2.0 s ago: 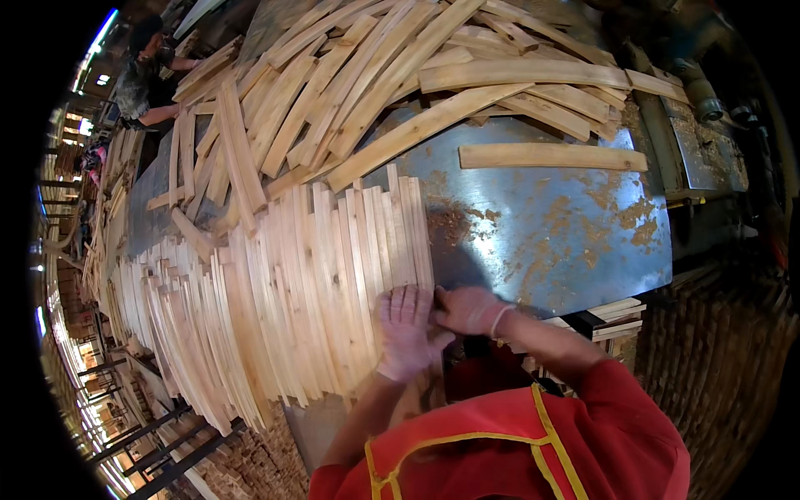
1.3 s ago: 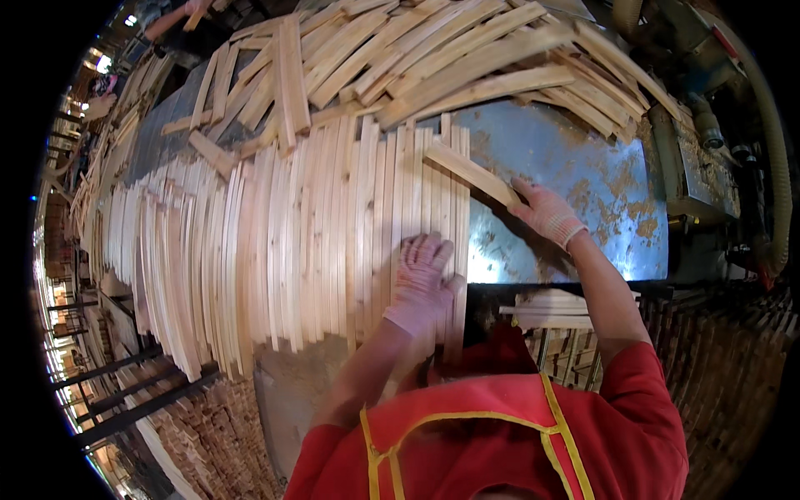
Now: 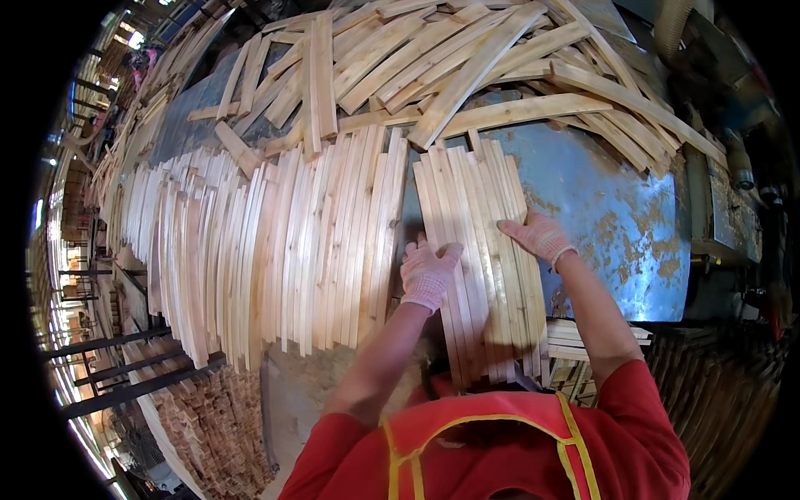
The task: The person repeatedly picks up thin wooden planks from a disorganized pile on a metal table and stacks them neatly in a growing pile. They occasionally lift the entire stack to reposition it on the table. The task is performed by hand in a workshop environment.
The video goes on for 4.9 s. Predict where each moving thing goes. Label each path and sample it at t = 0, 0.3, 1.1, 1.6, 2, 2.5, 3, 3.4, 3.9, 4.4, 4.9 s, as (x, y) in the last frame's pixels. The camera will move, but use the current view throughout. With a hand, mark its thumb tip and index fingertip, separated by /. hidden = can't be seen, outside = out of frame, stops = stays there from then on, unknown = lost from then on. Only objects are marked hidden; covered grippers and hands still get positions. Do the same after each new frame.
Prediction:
bundle of wooden planks: (481, 256) (495, 173) (445, 267) (428, 276) (428, 276) (428, 276) (428, 276) (428, 276) (428, 276) (400, 269) (412, 251)
thin wooden plank: hidden hidden hidden (373, 264) (382, 260) (315, 271) hidden hidden hidden hidden hidden
thin tan wooden plank: hidden hidden hidden hidden hidden hidden (506, 254) (509, 232) (228, 258) hidden hidden
left hand: (457, 250)/(421, 243) (467, 199)/(407, 164) (384, 285)/(399, 253) (420, 387)/(422, 374) (385, 376)/(385, 356) (322, 368)/(323, 350) (263, 281)/(256, 266) (287, 290)/(274, 269) (237, 280)/(229, 265) (260, 332)/(247, 322) (363, 359)/(363, 348)
right hand: (503, 225)/(523, 212) (539, 161)/(555, 141) (515, 285)/(512, 253) (510, 264)/(518, 241) (484, 265)/(499, 235) (403, 375)/(380, 324) (507, 303)/(519, 293) (500, 358)/(515, 321) (500, 266)/(522, 229) (471, 290)/(497, 264) (497, 248)/(513, 226)

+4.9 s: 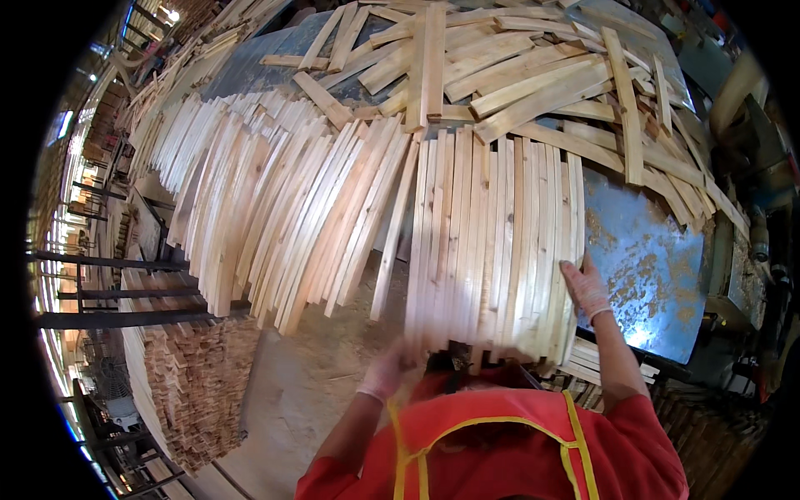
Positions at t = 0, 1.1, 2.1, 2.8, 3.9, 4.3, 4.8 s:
bundle of wooden planks: (494, 244) (246, 409) (128, 354) (139, 318) hidden hidden hidden
tan wooden plank: hidden hidden hidden (166, 355) (403, 208) (409, 178) hidden
wide wooden plank: hidden hidden hidden hidden (419, 73) (419, 73) (396, 92)
left hand: (410, 341)/(407, 331) (280, 481)/(239, 448) (132, 406)/(130, 401) (144, 367)/(137, 358) (343, 322)/(349, 287) (390, 251)/(398, 224) (381, 260)/(393, 230)
right hand: (561, 261)/(571, 246) (346, 419)/(329, 389) (117, 335)/(119, 318) (170, 378)/(166, 360) (384, 266)/(417, 255) (437, 183)/(456, 157) (447, 159)/(463, 124)

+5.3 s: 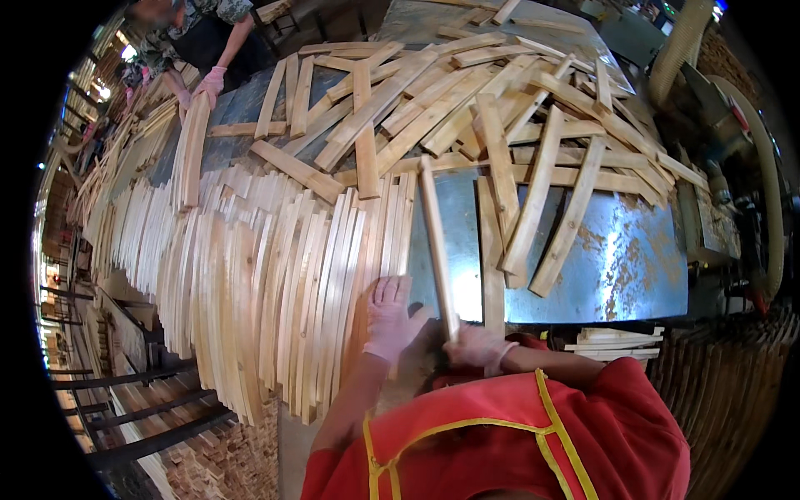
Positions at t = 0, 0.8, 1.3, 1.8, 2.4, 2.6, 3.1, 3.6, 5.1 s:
long wooden plank: (491, 260) (491, 260) (492, 275) (383, 152) (396, 130) stops
light wooden plank: (500, 169) (400, 253) hidden hidden hidden hidden hidden hidden hidden
smooth wooden plank: hidden (387, 146) (387, 146) (387, 146) (461, 204) (444, 278) (433, 262) (433, 262) hidden
pale wooden plank: (535, 190) (535, 190) (535, 190) (535, 190) (535, 190) (535, 190) (547, 196) (484, 259) hidden
left hand: (426, 315)/(409, 280) (438, 317)/(436, 282) (361, 334)/(335, 310) (422, 328)/(413, 301) (429, 327)/(413, 300) (447, 321)/(422, 285) (443, 314)/(440, 283) (441, 318)/(418, 287) (457, 320)/(460, 294)
right hand: (444, 346)/(449, 329) (462, 279)/(451, 245) (479, 260)/(499, 228) (432, 222)/(438, 211) (471, 312)/(476, 288) (453, 375)/(454, 365) (530, 232)/(547, 196) (461, 318)/(475, 282) (526, 251)/(527, 223)

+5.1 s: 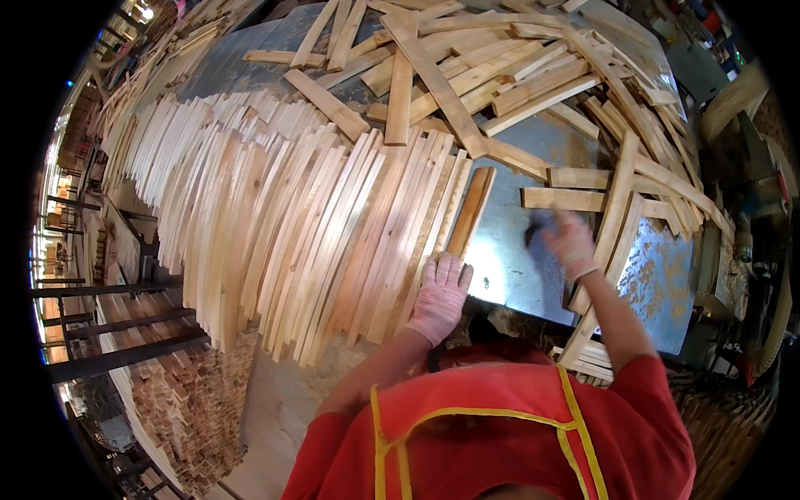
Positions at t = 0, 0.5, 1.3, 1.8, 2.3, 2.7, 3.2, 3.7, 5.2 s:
long wooden plank: (438, 85) (438, 85) (438, 85) (438, 85) (442, 75) (540, 169) (440, 261) hidden hidden
tan wooden plank: (610, 222) (610, 222) (570, 194) (451, 233) hidden hidden hidden hidden hidden
brownish wooden plank: (462, 231) (402, 246) hidden hidden hidden hidden hidden hidden hidden
broad pale wooden plank: hidden hidden hidden hidden hidden (623, 168) (623, 168) (623, 168) (578, 189)
left hand: (456, 288)/(466, 262) (424, 268)/(432, 234) (377, 284)/(362, 248) (450, 295)/(444, 260) (435, 291)/(442, 264) (445, 290)/(441, 257) (381, 287)/(361, 246) (440, 296)/(429, 265) (453, 284)/(448, 247)
right hand: (545, 237)/(552, 210) (454, 270)/(448, 229) (562, 201)/(575, 173) (472, 221)/(481, 208) (476, 130)/(480, 115) (502, 236)/(506, 211) (486, 255)/(492, 233) (522, 173)/(525, 148) (541, 166)/(538, 172)

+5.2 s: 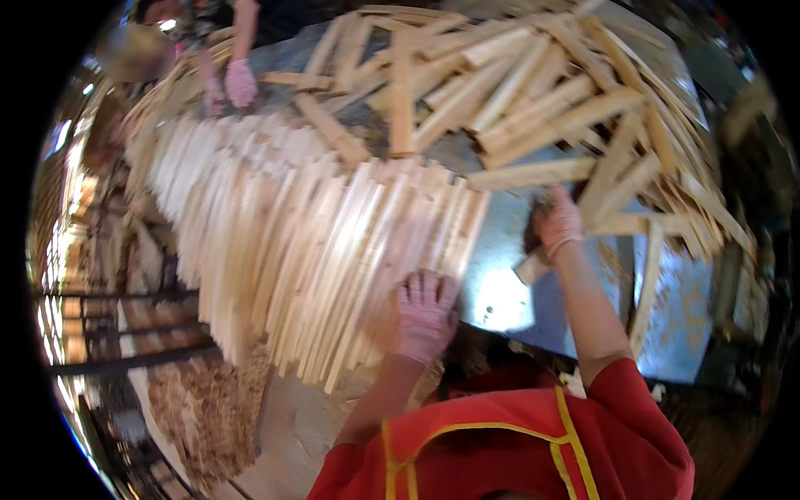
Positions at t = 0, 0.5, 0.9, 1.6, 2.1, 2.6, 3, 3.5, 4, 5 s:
broad pale wooden plank: (588, 212) (576, 204) (474, 268) (477, 256) hidden hidden hidden hidden hidden hidden
flat wooden plank: hidden hidden (621, 211) (615, 194) (480, 258) hidden hidden hidden hidden hidden
flat wooden plank: hidden hidden (591, 243) (591, 243) (591, 243) (543, 276) (483, 265) hidden hidden hidden
long tan wooden plank: (562, 127) (562, 127) (562, 127) (562, 127) (562, 127) (562, 127) (562, 127) (510, 99) (550, 263) (500, 257)
yellowish wooden plank: hidden hidden hidden hidden hidden hidden hidden hidden (647, 222) (622, 226)
left hand: (454, 311)/(449, 275) (451, 309)/(448, 277) (465, 320)/(454, 282) (458, 323)/(462, 291) (469, 325)/(461, 288) (466, 329)/(460, 292) (474, 329)/(465, 291) (468, 333)/(464, 300) (472, 329)/(465, 293) (487, 332)/(485, 295)
right hand: (549, 189)/(546, 195) (593, 180)/(587, 181) (465, 298)/(476, 287) (622, 257)/(623, 242) (506, 285)/(511, 263) (535, 314)/(555, 270) (514, 241)/(515, 235) (484, 118)/(489, 122) (509, 311)/(524, 284) (549, 254)/(549, 225)

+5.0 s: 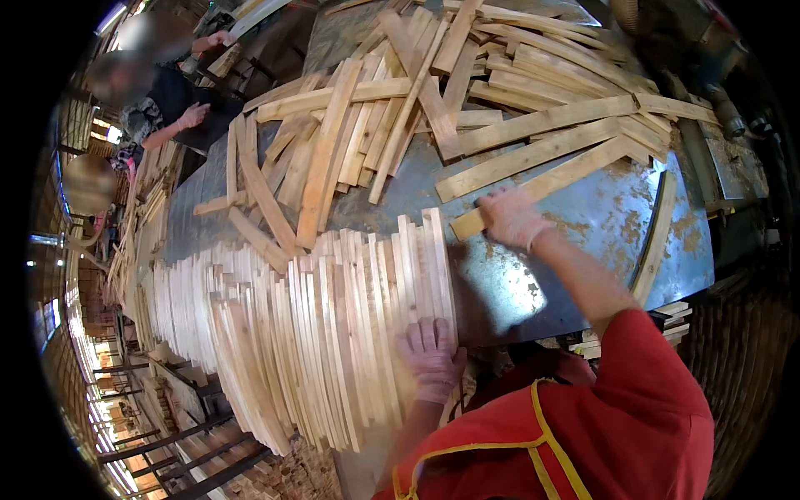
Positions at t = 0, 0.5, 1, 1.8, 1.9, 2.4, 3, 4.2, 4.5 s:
knotted wooden plank: (656, 237) (656, 237) (656, 237) (511, 68) (491, 86) hidden hidden hidden hidden
yellowish wooden plank: (544, 185) (462, 216) (448, 284) hidden hidden hidden hidden hidden hidden
knotted wooden plank: (531, 156) (531, 156) (531, 156) (531, 156) (530, 156) (525, 258) (491, 293) stops
tan wooden plank: hidden hidden hidden hidden hidden hidden (577, 159) (532, 274) (490, 323)
left hand: (464, 350)/(442, 321) (461, 351)/(442, 324) (469, 352)/(449, 319) (474, 337)/(467, 307) (473, 337)/(468, 308) (478, 336)/(467, 311) (395, 414)/(406, 409) (382, 391)/(371, 365) (382, 383)/(352, 358)
right hand: (484, 254)/(474, 226) (481, 245)/(481, 212) (567, 249)/(571, 251) (488, 196)/(482, 180) (503, 169)/(494, 157) (506, 238)/(519, 225) (475, 300)/(492, 262) (537, 285)/(540, 273) (504, 335)/(512, 309)

